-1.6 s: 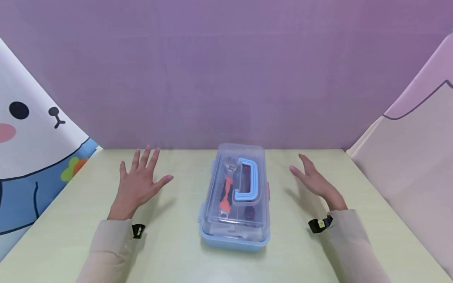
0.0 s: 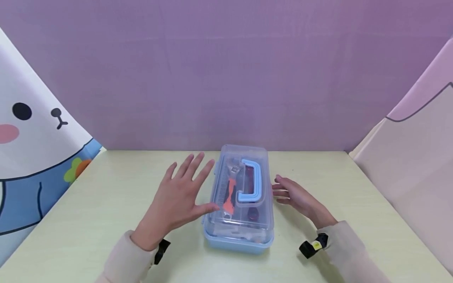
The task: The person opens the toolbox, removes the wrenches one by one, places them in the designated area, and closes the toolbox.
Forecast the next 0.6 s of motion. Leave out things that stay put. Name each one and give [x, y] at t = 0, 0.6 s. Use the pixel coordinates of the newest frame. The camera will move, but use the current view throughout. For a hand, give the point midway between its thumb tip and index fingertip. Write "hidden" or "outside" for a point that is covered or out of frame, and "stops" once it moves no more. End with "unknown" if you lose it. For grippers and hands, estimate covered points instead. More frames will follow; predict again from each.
left hand: [215, 184] [238, 206]

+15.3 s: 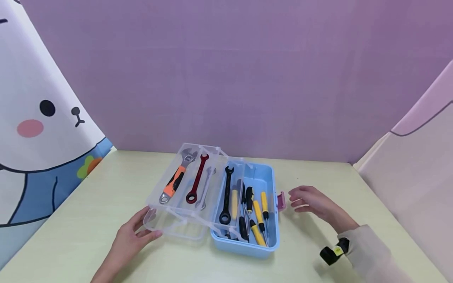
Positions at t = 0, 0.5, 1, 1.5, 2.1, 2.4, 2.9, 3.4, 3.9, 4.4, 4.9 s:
right hand: [288, 195] [287, 177] [276, 169] [260, 165] [238, 166] [230, 171] [227, 176] [226, 177] [226, 179] [225, 178] [224, 183]

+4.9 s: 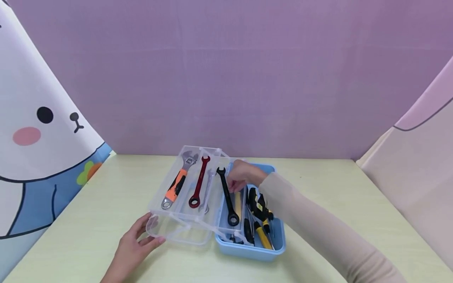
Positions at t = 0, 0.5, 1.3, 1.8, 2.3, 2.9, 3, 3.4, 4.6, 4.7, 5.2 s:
black combination wrench: [227, 197] [227, 196] [230, 190] [238, 180] [263, 178] [289, 182] [291, 182] [300, 188] [306, 211] [306, 211] [304, 215]
right hand: [227, 185] [223, 188] [226, 181] [233, 172] [256, 170] [281, 175] [283, 175] [293, 181] [299, 204] [299, 205] [298, 209]

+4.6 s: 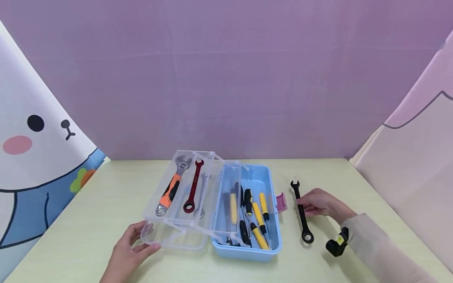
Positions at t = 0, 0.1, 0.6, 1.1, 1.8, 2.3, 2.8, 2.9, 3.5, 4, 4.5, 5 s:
right hand: [294, 205] [295, 206] [294, 210] [296, 211] [297, 213] [297, 200] [286, 188] [283, 185] [257, 175] [235, 176] [218, 182] [212, 188]

